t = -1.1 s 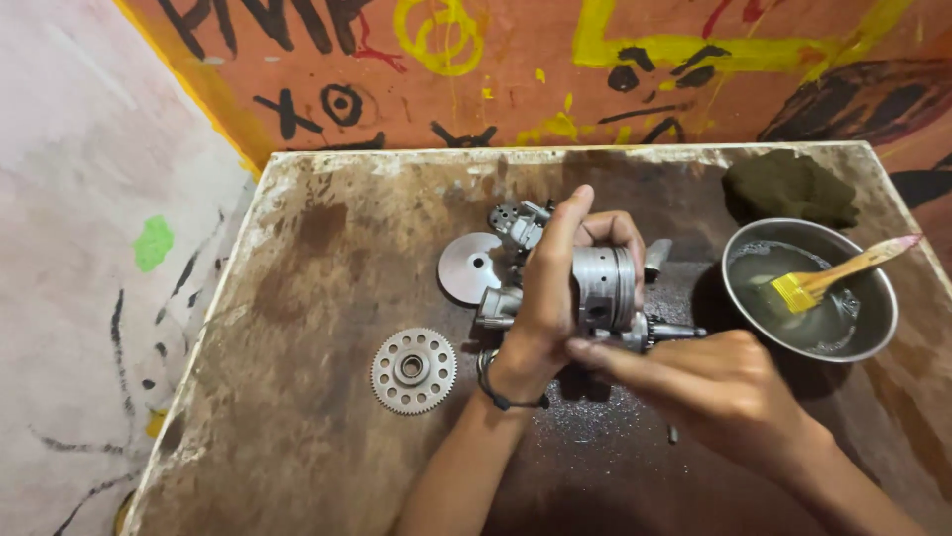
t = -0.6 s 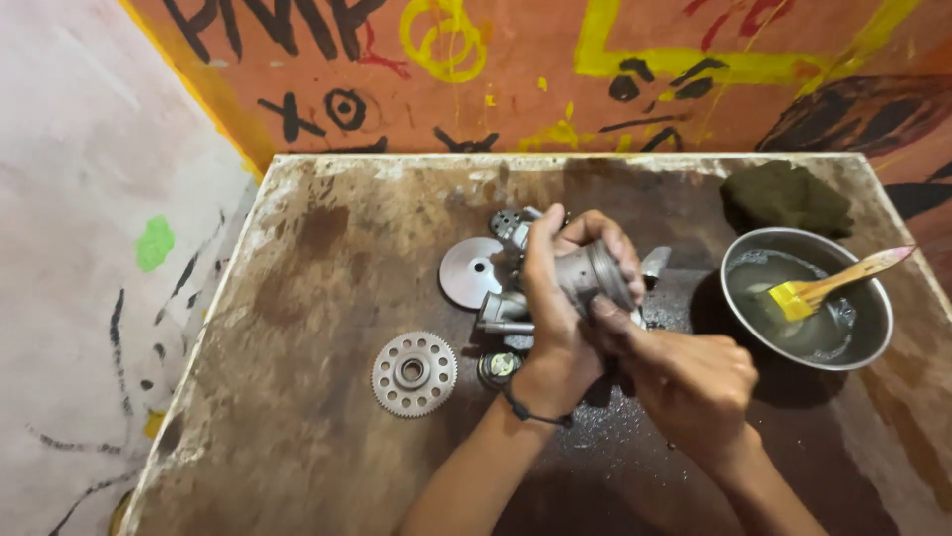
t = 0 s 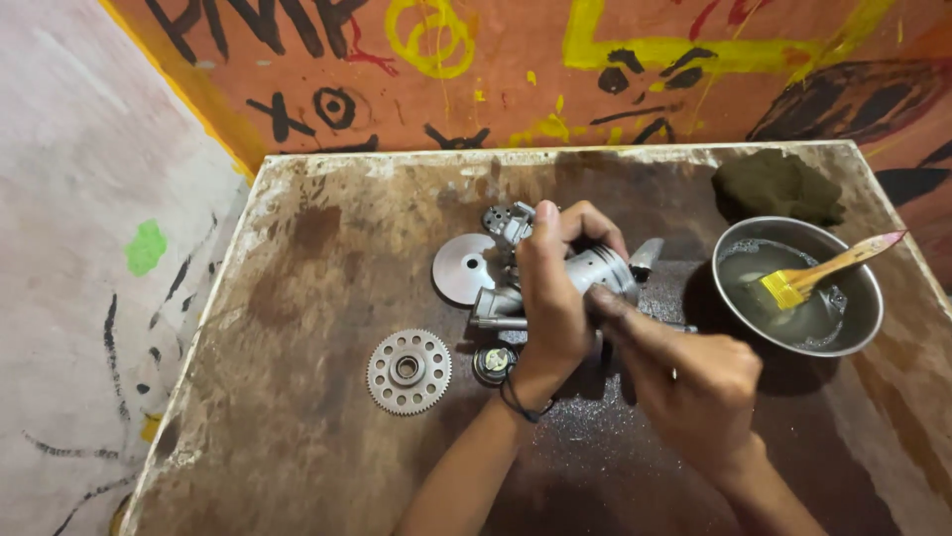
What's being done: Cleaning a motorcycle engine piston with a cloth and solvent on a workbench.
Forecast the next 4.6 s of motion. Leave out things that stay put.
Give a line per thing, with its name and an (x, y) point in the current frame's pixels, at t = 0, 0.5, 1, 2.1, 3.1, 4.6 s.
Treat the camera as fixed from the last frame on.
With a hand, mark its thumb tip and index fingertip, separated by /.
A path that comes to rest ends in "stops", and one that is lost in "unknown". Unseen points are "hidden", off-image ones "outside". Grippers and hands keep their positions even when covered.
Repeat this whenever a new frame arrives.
silver metal piston: (598, 280) (596, 280) (588, 282) (598, 312) (617, 287) (603, 278)
small dark scrap of abrasive cloth: (599, 301) (602, 305) (591, 320) hidden (635, 310) (699, 334)
left hand: (550, 209)/(613, 257) (527, 204)/(607, 248) (507, 200)/(597, 241) (544, 207)/(620, 199) (550, 198)/(619, 216) (524, 227)/(611, 235)
right hand: (625, 321)/(615, 286) (626, 324)/(620, 287) (625, 325)/(609, 303) (612, 390)/(594, 375) (633, 334)/(658, 287) (673, 359)/(704, 333)

